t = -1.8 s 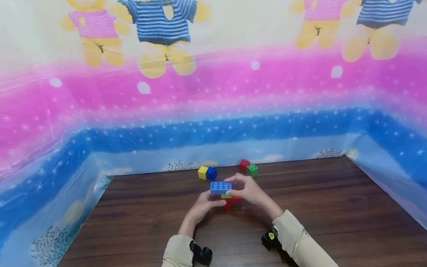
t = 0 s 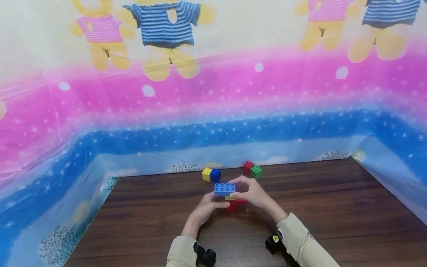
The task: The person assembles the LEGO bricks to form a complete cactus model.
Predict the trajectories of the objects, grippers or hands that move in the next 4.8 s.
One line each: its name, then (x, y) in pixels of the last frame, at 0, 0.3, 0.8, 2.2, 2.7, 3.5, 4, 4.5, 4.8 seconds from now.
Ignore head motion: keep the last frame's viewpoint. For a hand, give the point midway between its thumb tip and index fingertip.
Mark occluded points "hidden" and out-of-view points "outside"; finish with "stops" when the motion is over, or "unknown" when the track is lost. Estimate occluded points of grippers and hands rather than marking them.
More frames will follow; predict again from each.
left hand: (223, 193) (222, 192) (208, 186) (201, 170) (203, 168) (198, 170) (196, 166) (203, 169) (204, 172)

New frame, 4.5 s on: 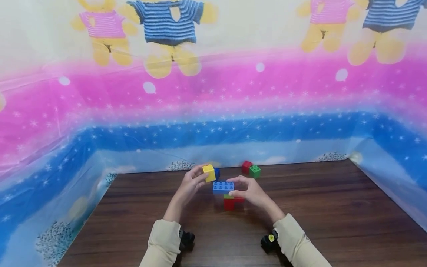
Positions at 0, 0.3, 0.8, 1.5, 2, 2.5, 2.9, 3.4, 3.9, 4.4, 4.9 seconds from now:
yellow square brick: (209, 173) (210, 175) (211, 177) (213, 180) stops
left hand: (203, 168) (204, 170) (207, 171) (209, 175) stops

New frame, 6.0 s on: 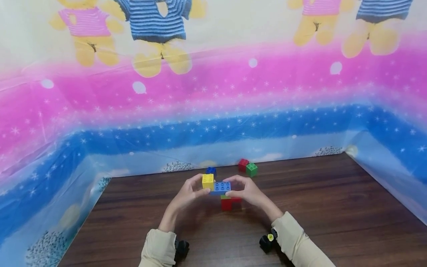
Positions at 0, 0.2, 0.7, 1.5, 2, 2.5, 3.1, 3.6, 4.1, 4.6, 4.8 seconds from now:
lime green flat brick: hidden hidden hidden hidden hidden hidden hidden (230, 183) (235, 181) (240, 182) (242, 186)
right hand: (219, 184) (219, 184) (225, 175) (222, 178) (220, 180) (219, 182) (219, 182) (222, 180) (227, 178) (233, 180) (234, 183)

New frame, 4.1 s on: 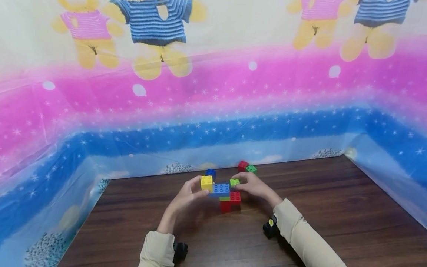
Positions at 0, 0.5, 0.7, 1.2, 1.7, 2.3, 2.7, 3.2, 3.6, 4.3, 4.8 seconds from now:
lime green flat brick: (235, 182) (240, 184) (241, 187) (241, 192) stops
right hand: (227, 180) (232, 182) (233, 185) (233, 189) stops

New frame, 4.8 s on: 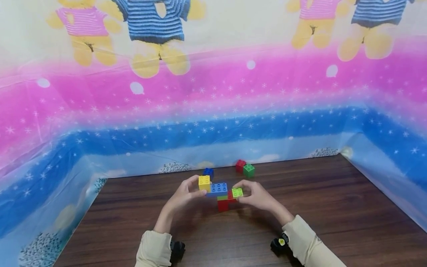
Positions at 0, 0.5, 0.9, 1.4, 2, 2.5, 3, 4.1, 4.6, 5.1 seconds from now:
right hand: (229, 191) (228, 189) (228, 183) (236, 174) (237, 163) (237, 161) (236, 161) (233, 161) (233, 157) (232, 156)

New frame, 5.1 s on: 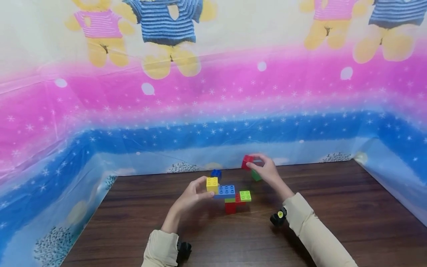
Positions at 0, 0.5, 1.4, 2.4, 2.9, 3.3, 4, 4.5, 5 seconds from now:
red square brick: (248, 162) (250, 173) (251, 187) stops
right hand: (241, 158) (243, 168) (243, 181) (241, 184) (241, 186) (242, 186) (241, 185) (248, 174) (252, 167)

